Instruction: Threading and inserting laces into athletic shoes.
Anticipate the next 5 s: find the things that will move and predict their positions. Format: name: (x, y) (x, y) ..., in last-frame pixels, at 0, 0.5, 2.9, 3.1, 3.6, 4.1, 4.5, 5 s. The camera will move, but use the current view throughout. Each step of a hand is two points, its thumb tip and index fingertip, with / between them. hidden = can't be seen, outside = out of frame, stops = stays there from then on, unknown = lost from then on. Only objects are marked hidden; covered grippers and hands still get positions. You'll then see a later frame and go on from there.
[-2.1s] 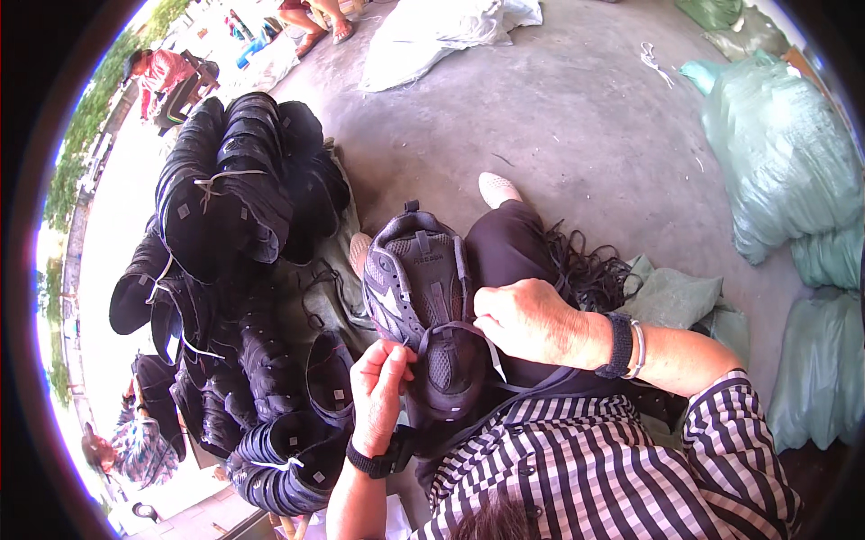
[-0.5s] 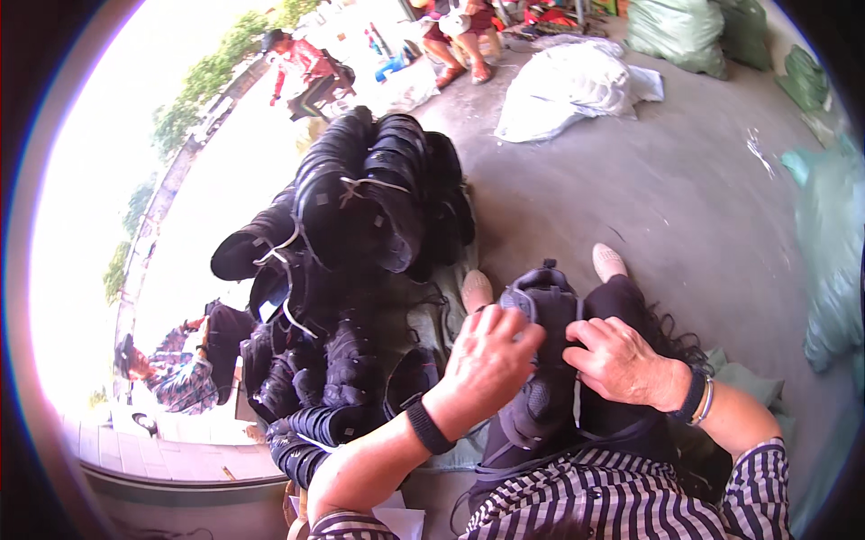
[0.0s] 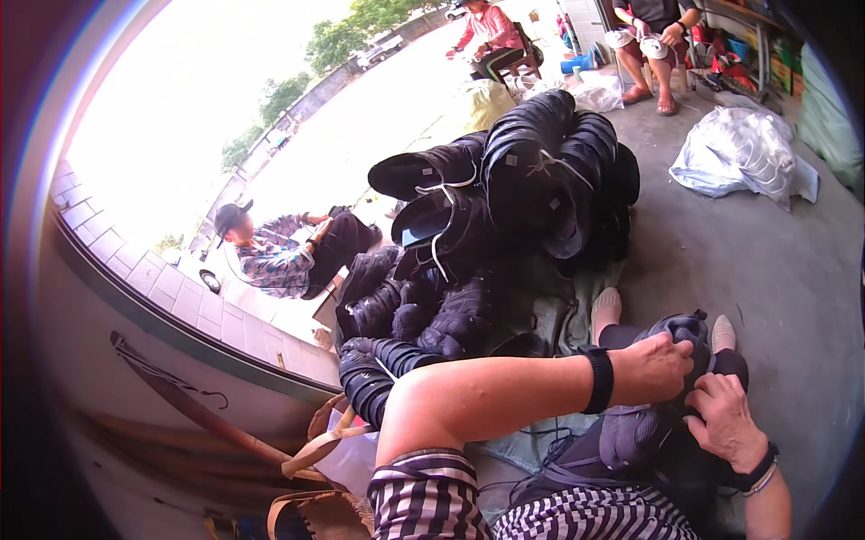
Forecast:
dark gray athletic shoe: (654, 402) (649, 390) (664, 360) (667, 370) (664, 359) (651, 379) (657, 380) (668, 364)
dark gray flat shoelace: hidden hidden (641, 369) (647, 384) (650, 372) (647, 394) (652, 391) (696, 380)
left hand: (663, 389)/(660, 388) (636, 386)/(632, 385) (627, 318)/(633, 319) (647, 369)/(652, 370) (694, 382)/(695, 379) (418, 279)/(409, 266) (573, 327)/(576, 304) (661, 420)/(670, 413)
right hand: (688, 421)/(690, 404) (677, 416)/(675, 401) (662, 399)/(666, 402) (650, 405)/(649, 398) (678, 422)/(667, 426) unknown

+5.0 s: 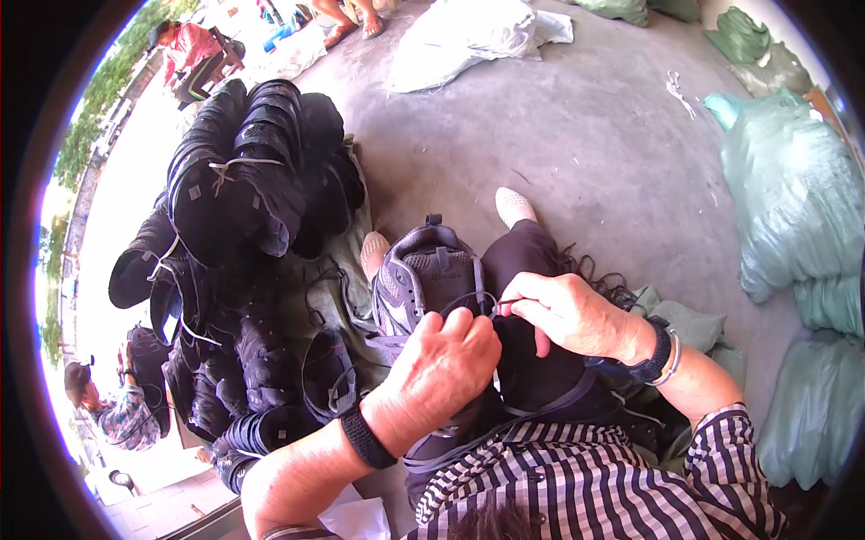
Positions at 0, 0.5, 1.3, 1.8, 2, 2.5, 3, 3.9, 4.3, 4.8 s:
dark gray athletic shoe: (435, 304) (438, 320) (436, 324) (432, 328) (432, 324) (434, 327) (427, 326) stops
dark gray flat shoelace: (484, 300) (450, 337) (448, 336) (439, 336) (436, 333) (436, 337) (435, 340) (437, 345) (438, 337) (430, 343)
left hand: (473, 364)/(477, 352) (394, 368)/(400, 358) (409, 364)/(391, 356) (398, 366)/(391, 350) (387, 359)/(385, 343) (350, 356)/(358, 383) (219, 358)/(228, 339) (181, 374)/(188, 363) (230, 360)/(237, 358) (208, 360)/(210, 350)
right hand: (515, 306)/(508, 311) (506, 296)/(498, 309) (599, 244)/(591, 250) (472, 366)/(478, 356) (471, 362)/(479, 348) (484, 362)/(487, 353) (534, 326)/(534, 319) (508, 336)/(507, 332) (586, 265)/(579, 264) (492, 305)/(488, 297)

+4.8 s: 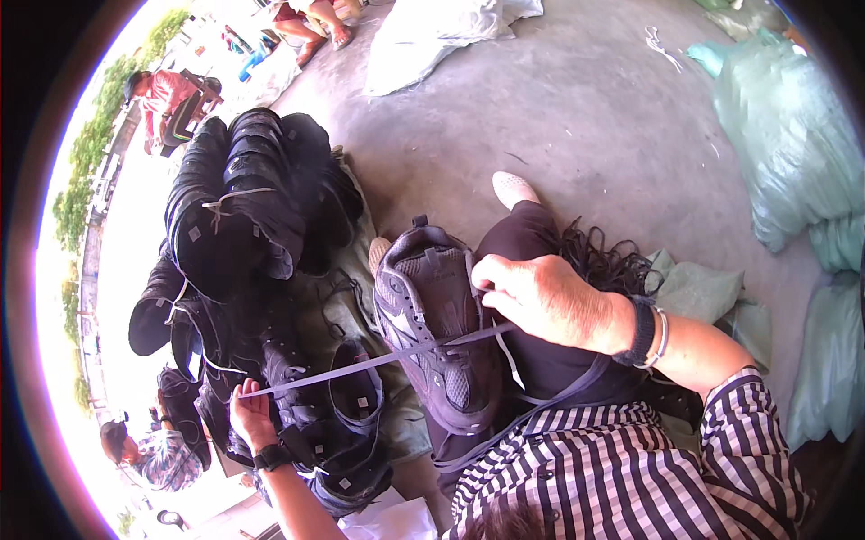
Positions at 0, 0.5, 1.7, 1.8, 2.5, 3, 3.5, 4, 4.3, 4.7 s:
dark gray athletic shoe: (437, 327) (416, 337) (433, 332) (433, 334) (436, 335) (427, 327) (447, 335) (464, 325) stops
dark gray flat shoelace: (443, 343) (426, 358) (441, 347) (440, 347) (447, 349) (447, 348) hidden hidden hidden hidden
left hand: (234, 392)/(235, 382) (241, 440)/(239, 430) (383, 366)/(393, 360) (378, 362)/(388, 351) (403, 360)/(404, 362) (415, 350)/(402, 359) (423, 356)/(422, 335) (458, 329)/(448, 322) (459, 284)/(452, 280) (459, 286)/(451, 281)
right hand: (493, 299)/(488, 292) (482, 327)/(480, 323) (492, 327)/(490, 318) (492, 327)/(490, 318) (490, 331)/(492, 322) (492, 330)/(487, 324) (496, 324)/(487, 317) (499, 318)/(501, 312) (474, 266)/(478, 271) (477, 285)/(478, 276)

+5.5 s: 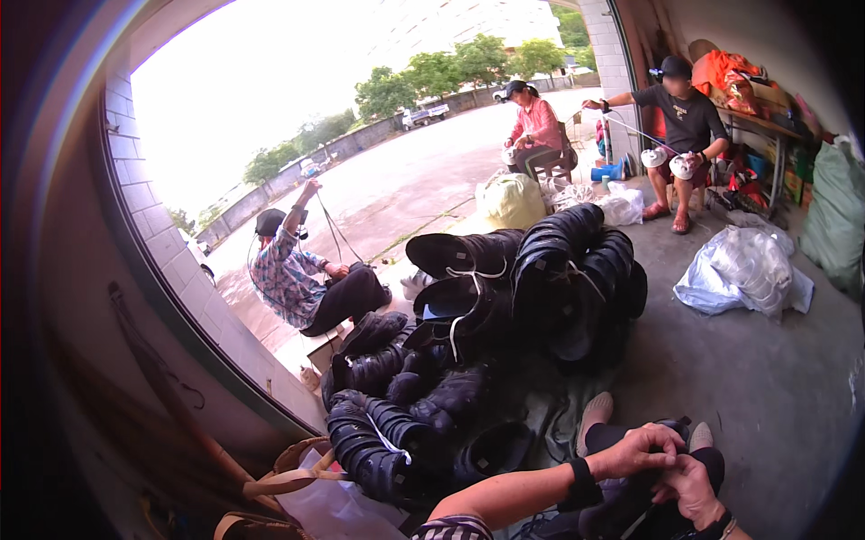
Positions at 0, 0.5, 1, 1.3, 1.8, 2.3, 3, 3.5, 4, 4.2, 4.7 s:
dark gray athletic shoe: (635, 486) (638, 486) (653, 459) (636, 469) (630, 475) (652, 471) (650, 468) (640, 470) (637, 471) (648, 466) (635, 470)
dark gray flat shoelace: hidden hidden (710, 487) (650, 462) (634, 483) (659, 478) (653, 472) (651, 475) (642, 474) (647, 472) (634, 471)
left hand: (672, 461)/(667, 459) (676, 457)/(674, 454) (692, 505)/(698, 492) (611, 380)/(623, 389) (576, 399)/(583, 398) (619, 495)/(631, 485) (631, 459)/(645, 455) (619, 475)/(633, 452) (600, 459)/(594, 460) (610, 437)/(618, 432) (466, 306)/(475, 294)
right hand: (664, 471)/(662, 467) (665, 466)/(661, 468) (751, 456)/(741, 469) (766, 442)/(756, 457) (789, 495)/(786, 495) (690, 478)/(688, 482) (684, 472)/(683, 471) (736, 478)/(733, 480) (639, 532)/(642, 532) (668, 523)/(664, 526) (690, 473)/(679, 472)

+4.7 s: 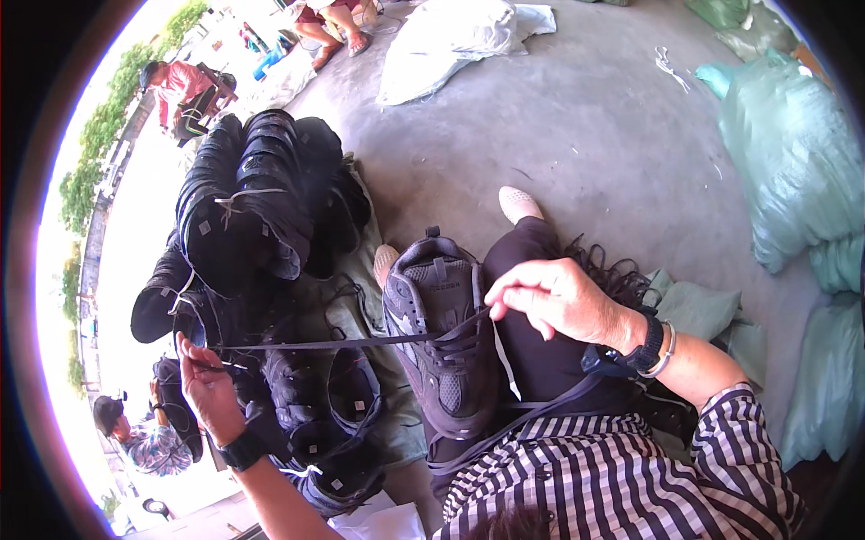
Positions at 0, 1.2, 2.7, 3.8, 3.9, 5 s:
dark gray athletic shoe: (443, 333) (442, 331) (446, 333) (447, 338) (449, 338) (458, 349)
left hand: (180, 353)/(178, 331) (324, 357)/(320, 346) (409, 349)/(411, 352) (421, 337)/(430, 315) (422, 337)/(432, 316) (448, 333)/(433, 333)
right hand: (507, 296)/(492, 303) (508, 326)/(515, 319) (505, 324)/(502, 317) (500, 313)/(480, 302) (500, 317)/(482, 308) (493, 323)/(496, 315)

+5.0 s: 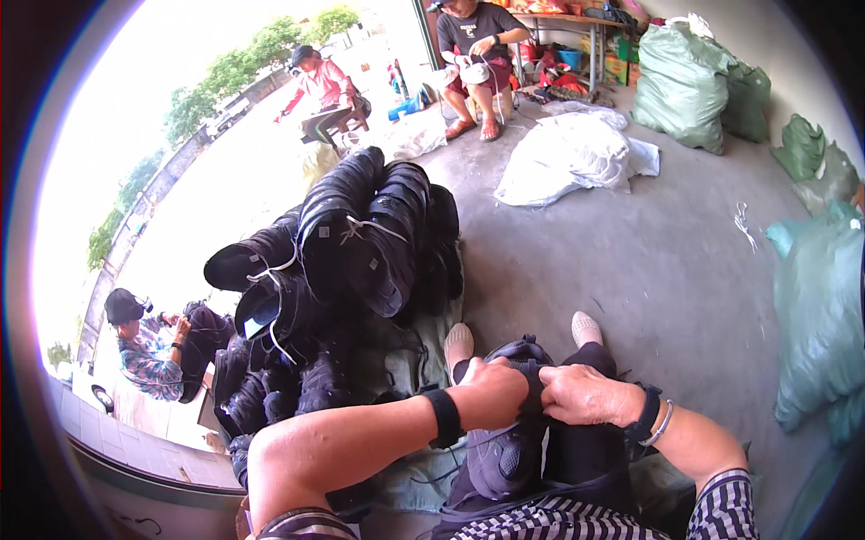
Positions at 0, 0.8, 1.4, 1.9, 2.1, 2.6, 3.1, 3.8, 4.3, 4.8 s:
dark gray athletic shoe: (514, 424) (517, 416) (519, 410) (519, 414) (517, 414) (523, 415) (515, 405) (514, 409) stops
dark gray flat shoelace: hidden (558, 379) (558, 405) (556, 408) (555, 407) (556, 404) (562, 404) (535, 415) (524, 420) (519, 417)
left hand: (511, 409)/(498, 405) (522, 386)/(522, 380) (503, 399)/(507, 395) (509, 401)/(514, 399) (500, 404)/(513, 398) (517, 408)/(522, 403) (540, 413)/(541, 406) (581, 508)/(589, 500) (514, 397)/(519, 389) (509, 398)/(503, 393)
right hand: (548, 412)/(552, 408) (570, 348)/(561, 352) (579, 362)/(564, 360) (576, 367)/(562, 365) (575, 368)/(562, 366) (583, 357)/(568, 351) (588, 355)/(579, 351) (540, 379)/(539, 380) (547, 397)/(550, 395) (536, 399)/(539, 396)

